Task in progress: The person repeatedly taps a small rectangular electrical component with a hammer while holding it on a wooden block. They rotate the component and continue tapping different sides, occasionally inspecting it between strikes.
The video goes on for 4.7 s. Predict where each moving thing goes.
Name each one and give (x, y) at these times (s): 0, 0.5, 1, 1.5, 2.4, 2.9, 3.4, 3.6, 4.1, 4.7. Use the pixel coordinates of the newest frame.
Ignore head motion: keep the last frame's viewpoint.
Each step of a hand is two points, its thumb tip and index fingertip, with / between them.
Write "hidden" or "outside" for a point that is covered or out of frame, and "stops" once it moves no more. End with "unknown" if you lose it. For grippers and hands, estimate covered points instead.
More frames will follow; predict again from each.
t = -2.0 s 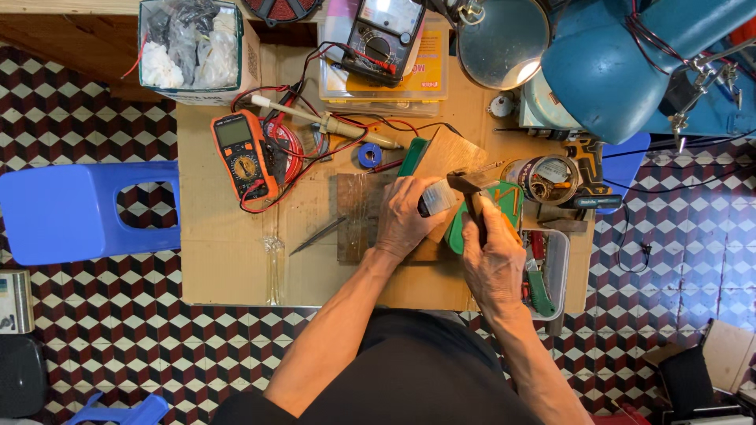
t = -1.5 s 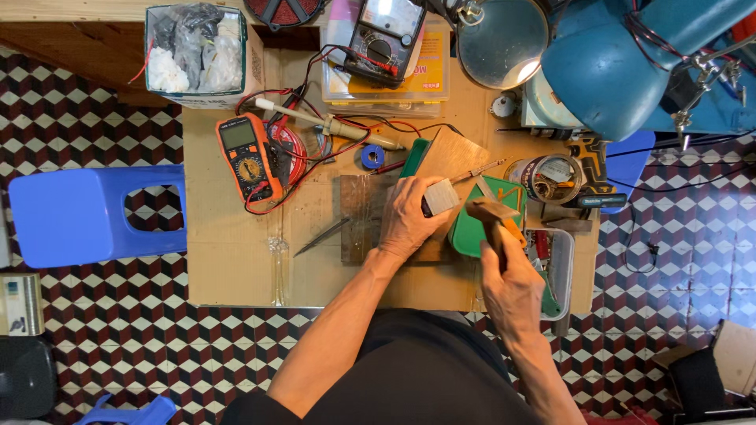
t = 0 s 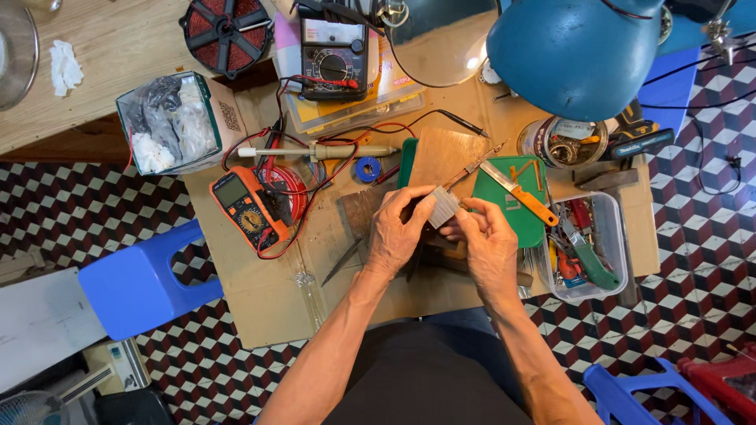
left hand: (430, 203)/(429, 191) (438, 190)/(442, 185) (445, 209)/(440, 184) (444, 211)/(426, 165) (441, 213)/(441, 171) (440, 210)/(435, 172) (441, 211)/(435, 172) (441, 212)/(435, 172) (441, 210)/(435, 172) (447, 209)/(434, 172)

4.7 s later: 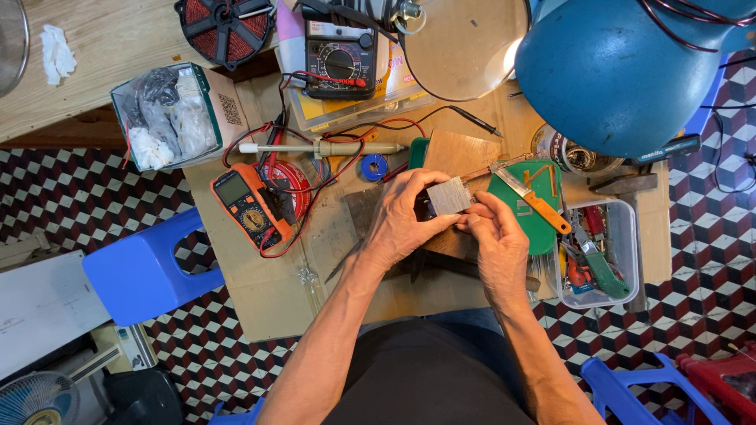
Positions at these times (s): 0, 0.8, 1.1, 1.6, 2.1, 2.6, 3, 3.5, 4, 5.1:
knife with orange handle: (532, 199) (532, 199) (532, 199) (532, 199) (526, 202) (531, 247) (507, 219) (491, 221) (489, 213) (466, 213)
right hand: (476, 215)/(477, 194) (477, 213)/(477, 194) (474, 207)/(472, 194) (479, 208)/(477, 193) (526, 215)/(535, 197) (529, 263)/(528, 248) (503, 221)/(497, 196) (485, 221)/(480, 196) (483, 210)/(477, 190) (467, 214)/(460, 197)

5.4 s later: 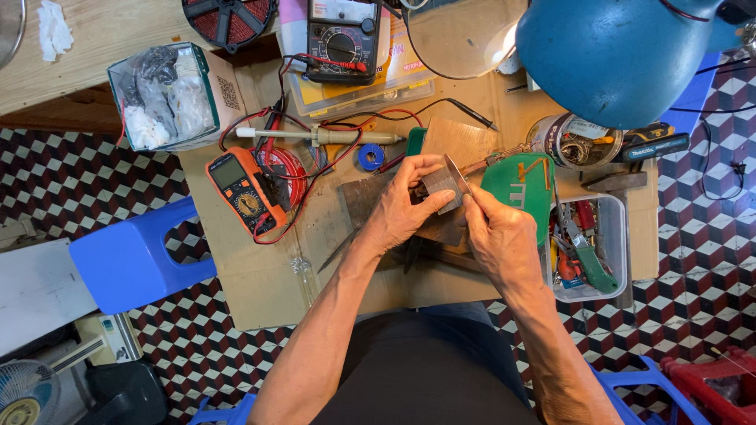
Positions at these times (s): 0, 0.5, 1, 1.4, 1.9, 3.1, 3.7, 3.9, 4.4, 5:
small gray transformer with wire leads: (443, 189) (442, 190) (444, 214) (451, 246) (470, 280) (410, 213) (407, 238) (403, 252) (405, 262) (393, 377)
knife with orange handle: (469, 197) (469, 198) (480, 228) (473, 242) (473, 245) (467, 216) (466, 211) (463, 215) (472, 228) (494, 253)
left hand: (450, 196)/(435, 160) (450, 197)/(437, 160) (460, 221)/(446, 180) (453, 237)/(448, 192) (463, 247)/(454, 198) (473, 217)/(449, 171) (473, 213)/(446, 174) (474, 213)/(447, 172) (467, 199)/(454, 174) (442, 246)/(443, 242)
right hand: (469, 200)/(463, 185) (467, 200)/(462, 184) (478, 235)/(477, 225) (472, 244)/(472, 233) (470, 240)/(472, 241) (464, 218)/(465, 218) (463, 223)/(470, 222) (458, 237)/(457, 225) (479, 219)/(459, 234) (491, 217)/(475, 230)

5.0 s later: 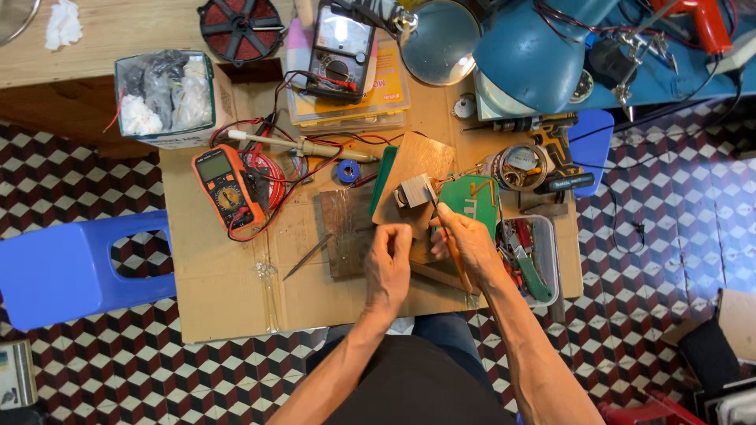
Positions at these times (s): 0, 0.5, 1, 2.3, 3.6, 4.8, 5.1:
small gray transformer with wire leads: (415, 191) (415, 191) (415, 191) (415, 191) (415, 191) (381, 194) (372, 189)
hammer with wooden handle: (435, 275) (435, 275) (450, 302) (420, 199) (423, 197) (424, 266) (424, 266)
knife with orange handle: (448, 236) (416, 235) (387, 235) (388, 234) (386, 232) (421, 229) (418, 203)
left hand: (406, 227)/(405, 230) (425, 243)/(423, 236) (391, 246)/(385, 251) (391, 239)/(388, 250) (389, 240)/(386, 252) (398, 209)/(399, 172) (405, 205)/(396, 170)
right hand: (445, 207)/(431, 224) (411, 291)/(409, 272) (470, 314)/(459, 292) (437, 216)/(427, 193) (431, 219)/(424, 199) (427, 246)/(434, 223) (431, 235)/(421, 200)

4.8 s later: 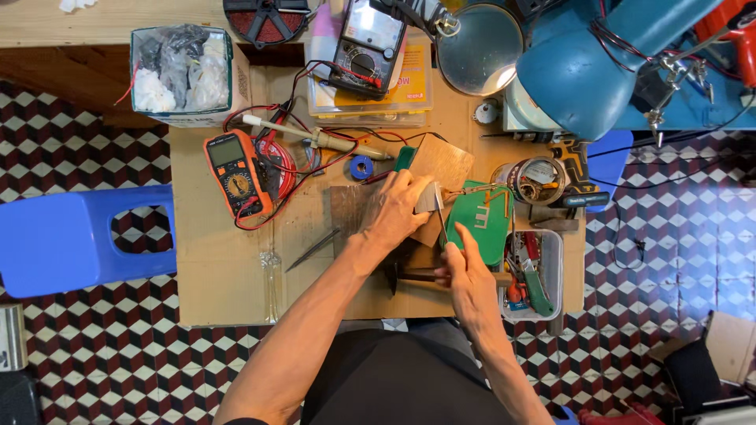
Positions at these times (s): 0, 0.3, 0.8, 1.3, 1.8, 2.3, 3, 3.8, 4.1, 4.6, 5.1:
knife with orange handle: (445, 236) (445, 211) (445, 208) (446, 202) (441, 196) (439, 194) (438, 198) (448, 204) (446, 203) (447, 209) (446, 211)
left hand: (423, 214)/(429, 178) (430, 211)/(427, 175) (434, 211)/(429, 180) (435, 211)/(428, 179) (432, 211)/(424, 177) (435, 209)/(421, 177) (433, 206)/(419, 176) (436, 208)/(424, 175) (438, 209)/(426, 175) (446, 206)/(431, 174) (452, 204)/(438, 171)
right hand: (451, 254)/(458, 231) (454, 243)/(449, 207) (456, 250)/(450, 209) (465, 238)/(452, 200) (467, 224)/(450, 194) (470, 212)/(446, 193) (461, 234)/(447, 200) (460, 234)/(454, 203) (460, 233)/(454, 202) stops

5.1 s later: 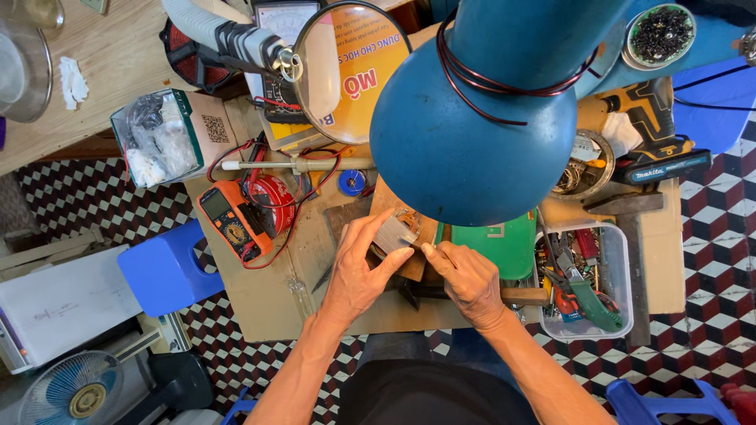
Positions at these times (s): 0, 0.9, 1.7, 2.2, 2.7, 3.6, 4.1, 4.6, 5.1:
small gray transformer with wire leads: (393, 236) (385, 244) (388, 252) (392, 255) (392, 255) (404, 241) (397, 244) (373, 265) (372, 265)
knife with orange handle: (419, 247) (410, 252) (462, 291) (402, 311) (373, 254) (375, 246) (359, 252) (345, 270) (338, 278)
left hand: (410, 253)/(392, 210) (396, 260)/(378, 220) (401, 264)/(382, 227) (374, 317)/(367, 285) (361, 264)/(368, 252) (371, 256)/(369, 246) (363, 255)/(366, 249) (340, 282)/(341, 267) (335, 288)/(336, 274)
right hand: (449, 258)/(426, 240) (443, 292)/(411, 259) (457, 317)/(469, 268) (387, 336)/(398, 310) (477, 273)/(484, 269) (414, 271)/(435, 234) (392, 260)/(419, 233) (369, 285)/(385, 253) (368, 285)/(382, 254)

